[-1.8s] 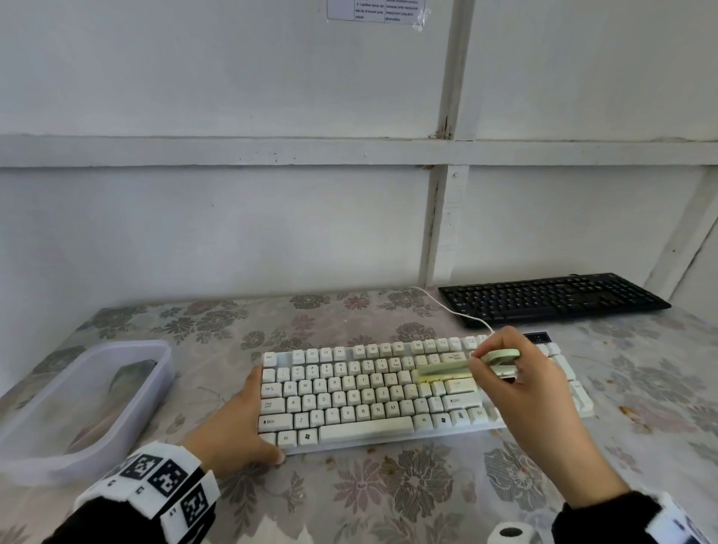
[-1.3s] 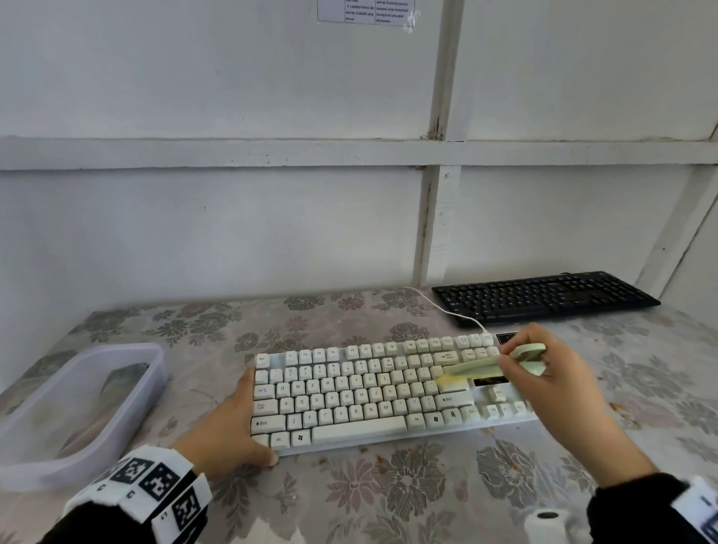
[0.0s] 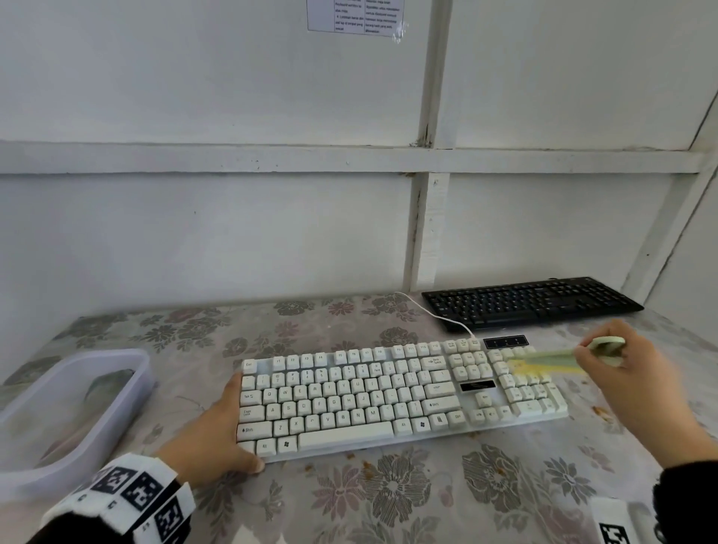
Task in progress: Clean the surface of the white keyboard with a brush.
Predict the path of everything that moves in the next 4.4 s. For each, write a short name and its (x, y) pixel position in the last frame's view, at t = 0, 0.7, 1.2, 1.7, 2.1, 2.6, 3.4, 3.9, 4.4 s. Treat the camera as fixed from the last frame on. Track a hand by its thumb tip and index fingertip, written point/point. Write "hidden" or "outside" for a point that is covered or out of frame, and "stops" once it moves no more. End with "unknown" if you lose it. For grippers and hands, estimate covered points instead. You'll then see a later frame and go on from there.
green hand brush with yellow bristles: (558, 360) (256, 413) (279, 403) (318, 403) (357, 400) (378, 393) (418, 389) (430, 390) (489, 381)
right hand: (577, 350)/(581, 352) (258, 396)/(266, 385) (284, 383)/(296, 377) (325, 383)/(334, 385) (366, 390)/(373, 393) (388, 387)/(394, 392) (430, 388)/(432, 392) (443, 382)/(448, 385) (508, 372)/(515, 377)

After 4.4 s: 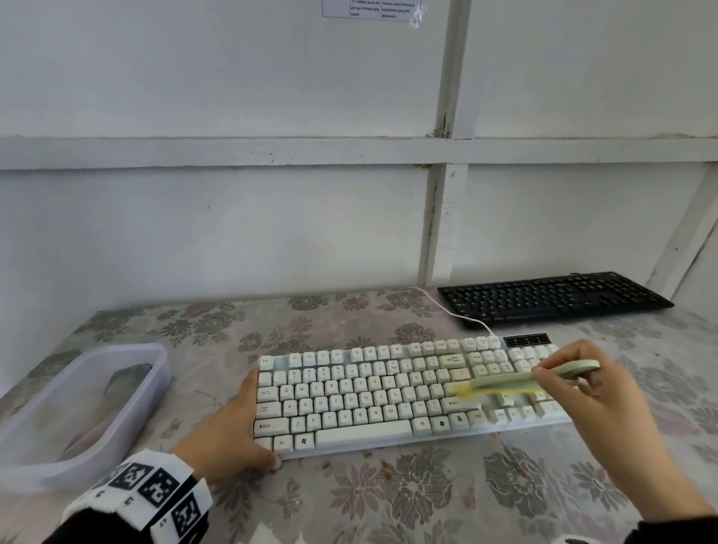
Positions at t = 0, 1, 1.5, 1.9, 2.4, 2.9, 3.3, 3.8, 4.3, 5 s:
green hand brush with yellow bristles: (514, 381) (580, 372) (421, 392) (271, 434) (283, 425) (348, 407) (366, 411) (402, 411) (428, 410) (452, 406)
left hand: (287, 461)/(275, 359) (284, 465)/(277, 362) (282, 462)/(275, 361) (291, 428)/(271, 358) (285, 457)/(276, 360) (283, 462)/(275, 360) stops
right hand: (534, 371)/(543, 378) (603, 361)/(609, 357) (426, 399)/(431, 394) (275, 435)/(280, 413) (291, 406)/(295, 396) (358, 389)/(361, 387) (377, 399)/(384, 408) (409, 404)/(414, 410) (441, 405)/(444, 411) (468, 403)/(472, 399)

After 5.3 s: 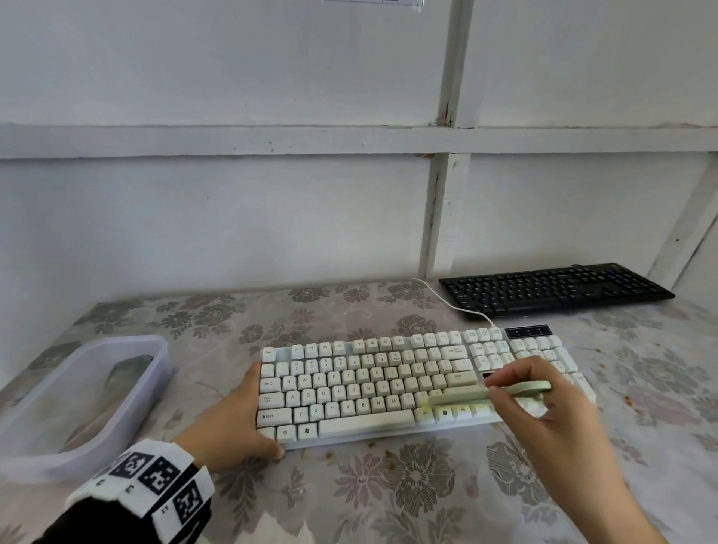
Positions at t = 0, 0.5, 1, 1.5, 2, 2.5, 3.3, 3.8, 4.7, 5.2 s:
green hand brush with yellow bristles: (473, 394) (484, 389) (538, 371) (556, 379) (596, 379) (511, 372) (358, 449) (347, 455) (471, 417) (493, 419)
right hand: (490, 391)/(493, 395) (504, 380)/(508, 382) (556, 364)/(559, 363) (581, 367)/(585, 367) (623, 366)/(624, 364) (521, 375)/(527, 379) (362, 477)/(359, 459) (348, 483)/(348, 466) (486, 432)/(484, 422) (502, 432)/(510, 426)

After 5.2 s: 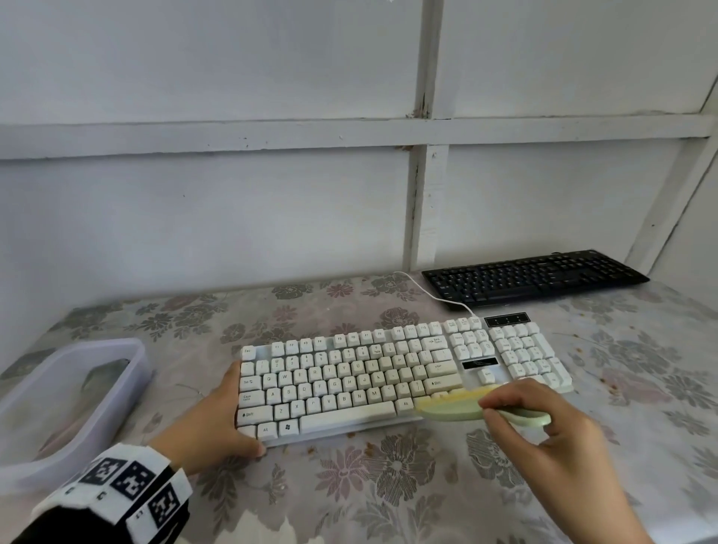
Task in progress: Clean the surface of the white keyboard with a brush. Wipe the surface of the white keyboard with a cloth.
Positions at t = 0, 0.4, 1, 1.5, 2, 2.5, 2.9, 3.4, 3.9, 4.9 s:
green hand brush with yellow bristles: (467, 406) (515, 398) (550, 396) (562, 390) (614, 387) (668, 389) (668, 417) (598, 377) (593, 348) (19, 319)
left hand: (269, 454)/(260, 352) (268, 456)/(262, 354) (268, 460)/(263, 354) (268, 458)/(260, 354) (267, 460)/(264, 356) (267, 458)/(265, 355) (270, 459)/(273, 371) (269, 452)/(251, 378) (271, 431)/(256, 373) outside/(28, 365)
right hand: (476, 419)/(482, 412) (531, 407)/(530, 396) (574, 404)/(573, 400) (592, 395)/(593, 393) (640, 387)/(644, 384) (686, 396)/(691, 392) (680, 434)/(693, 427) (617, 397)/(618, 373) (695, 396)/(600, 342) (48, 342)/(38, 325)

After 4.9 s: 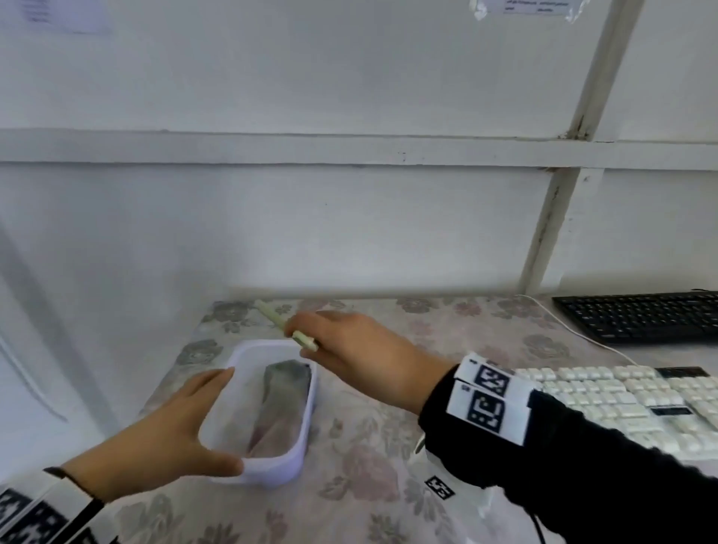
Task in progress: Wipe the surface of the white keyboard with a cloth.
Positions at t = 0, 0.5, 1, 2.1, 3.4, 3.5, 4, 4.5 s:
green hand brush with yellow bristles: (280, 322) (236, 375) (221, 373) (257, 389) (266, 385) stops
grey-pink cloth: (278, 408) (278, 408) (277, 415) (433, 360) (548, 414) (543, 397) (468, 389) (540, 382)
white keyboard: (623, 409) (623, 409) (623, 409) (623, 409) (615, 413) (612, 411) (610, 410) (604, 410)
left hand: (244, 475)/(243, 360) (214, 405)/(213, 333) (215, 376)/(211, 345) (235, 402)/(234, 356) (508, 473)/(434, 378) (490, 464)/(434, 372) (482, 457)/(428, 365) (485, 457)/(431, 366)
right hand: (302, 346)/(288, 328) (256, 406)/(233, 396) (279, 394)/(290, 376) (410, 336)/(421, 307) (527, 388)/(518, 398) (515, 371)/(521, 380) (446, 369)/(460, 375) (514, 371)/(516, 375)

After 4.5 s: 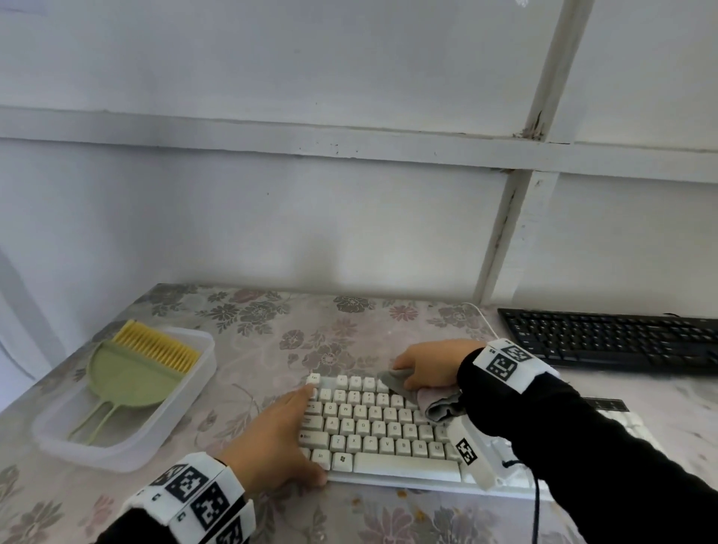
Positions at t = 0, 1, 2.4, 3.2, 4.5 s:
grey-pink cloth: (429, 397) (626, 434) (343, 402) (456, 427) (442, 419)
white keyboard: (477, 435) (481, 441) (489, 443) (483, 441) (480, 440)
right hand: (405, 383)/(409, 387) (571, 395)/(554, 385) (344, 378)/(336, 381) (434, 391)/(436, 401) (426, 379)/(433, 395)

